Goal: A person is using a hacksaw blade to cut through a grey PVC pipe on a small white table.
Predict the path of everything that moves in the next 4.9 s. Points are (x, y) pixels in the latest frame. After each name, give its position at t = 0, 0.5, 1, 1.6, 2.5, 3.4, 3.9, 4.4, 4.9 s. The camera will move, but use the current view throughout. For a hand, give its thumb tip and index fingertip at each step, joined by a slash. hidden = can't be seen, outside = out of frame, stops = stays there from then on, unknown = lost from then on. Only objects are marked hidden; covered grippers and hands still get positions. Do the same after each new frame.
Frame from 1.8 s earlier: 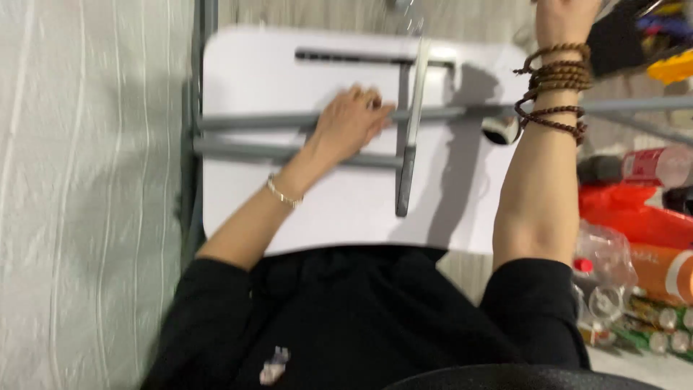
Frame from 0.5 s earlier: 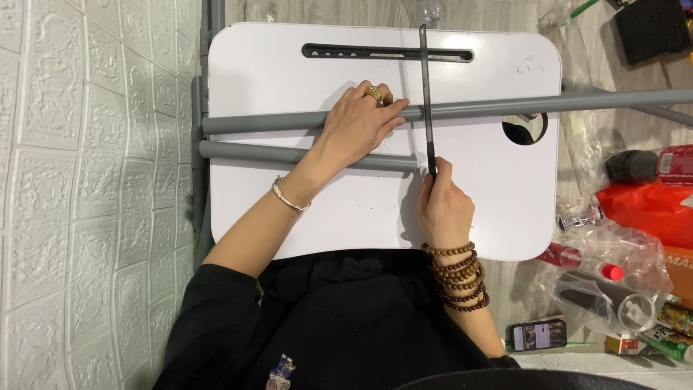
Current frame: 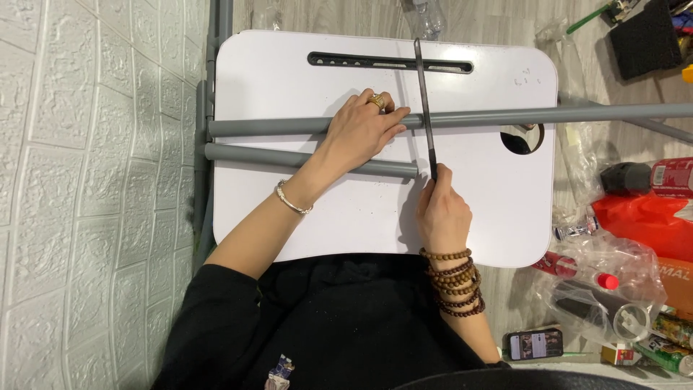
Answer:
hacksaw blade with black handle: (427, 121) (427, 139) (427, 129) (424, 119) (423, 147) (422, 112) (425, 115) (424, 130) (433, 122)
right hand: (432, 184)/(436, 171) (424, 205)/(437, 159) (424, 197)/(437, 152) (422, 191)/(434, 143) (423, 208)/(435, 165) (416, 184)/(431, 139) (418, 181)/(432, 137) (422, 191)/(435, 149) (426, 191)/(444, 155)

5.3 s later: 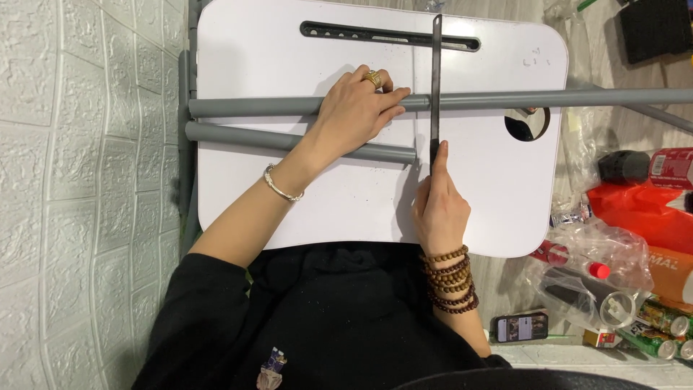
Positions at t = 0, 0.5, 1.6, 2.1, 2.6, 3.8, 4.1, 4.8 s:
hacksaw blade with black handle: (435, 108) (428, 106) (427, 104) (428, 128) (428, 129) (427, 125) (426, 129) (429, 121)
right hand: (431, 180)/(446, 142) (428, 180)/(439, 140) (427, 177)/(437, 134) (426, 196)/(438, 153) (427, 197)/(437, 153) (420, 194)/(433, 154) (421, 197)/(432, 156) (423, 192)/(436, 151)

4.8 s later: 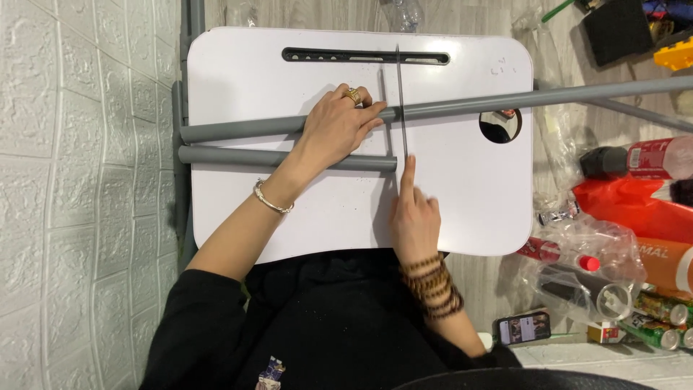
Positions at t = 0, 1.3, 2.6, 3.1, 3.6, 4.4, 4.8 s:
hacksaw blade with black handle: (404, 130) (403, 131) (403, 121) (405, 153) (406, 151) (406, 126) (409, 141)
right hand: (406, 197)/(413, 157) (409, 198)/(412, 158) (404, 187)/(412, 150) (410, 217)/(416, 180) (409, 212)/(416, 176) (409, 206)/(415, 166) (424, 221)/(420, 184)

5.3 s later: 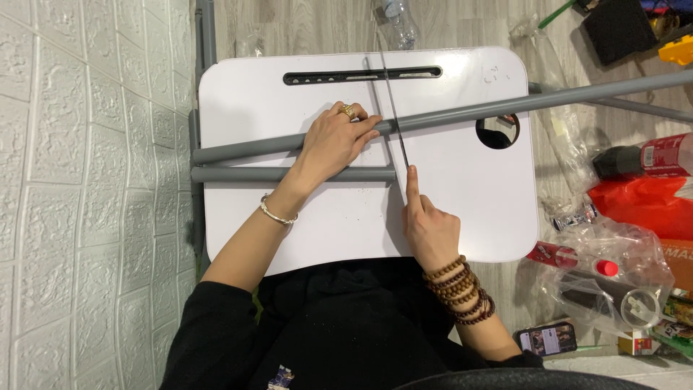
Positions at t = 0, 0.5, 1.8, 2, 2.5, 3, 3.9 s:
hacksaw blade with black handle: (397, 121) (396, 126) (399, 150) (400, 155) (399, 144) (395, 123) (396, 143)
right hand: (415, 203)/(411, 164) (407, 209)/(404, 169) (412, 232)/(409, 194) (414, 237)/(410, 199) (414, 228)/(412, 188) (409, 209)/(407, 168) (410, 227)/(409, 188)

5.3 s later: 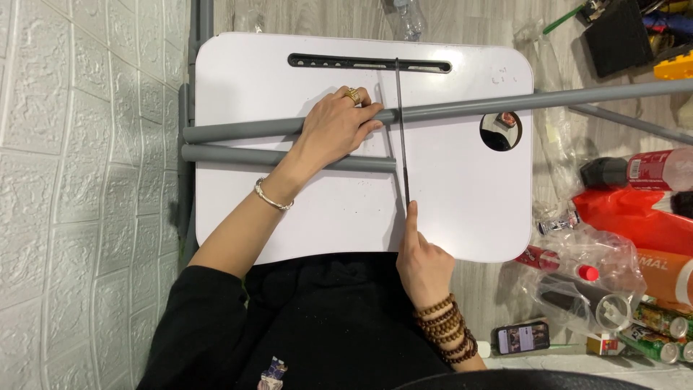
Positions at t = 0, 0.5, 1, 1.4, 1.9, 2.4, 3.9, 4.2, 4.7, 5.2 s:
hacksaw blade with black handle: (404, 152) (399, 127) (397, 108) (400, 142) (403, 139) (400, 106) (402, 145) (398, 106) (400, 130) (401, 151)
right hand: (415, 237)/(415, 196) (408, 216)/(411, 175) (407, 198)/(410, 155) (410, 228)/(413, 187) (411, 226)/(415, 186) (409, 200)/(414, 156) (410, 233)/(411, 192) (405, 196)/(410, 152) (409, 219)/(413, 177) (409, 233)/(412, 194)

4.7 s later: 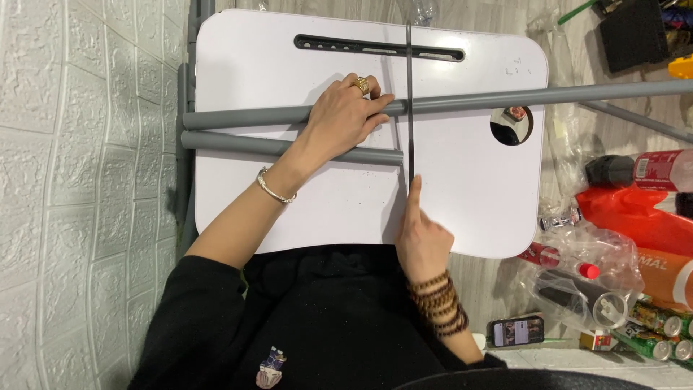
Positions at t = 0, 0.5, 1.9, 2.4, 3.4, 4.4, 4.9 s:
hacksaw blade with black handle: (410, 122) (411, 144) (410, 129) (410, 129) (410, 129) (410, 129) (411, 145)
right hand: (413, 215)/(419, 173) (412, 229)/(417, 190) (422, 190)/(443, 155) outside (554, 8)/(534, 6) (400, 194)/(431, 155) (415, 219)/(422, 177)

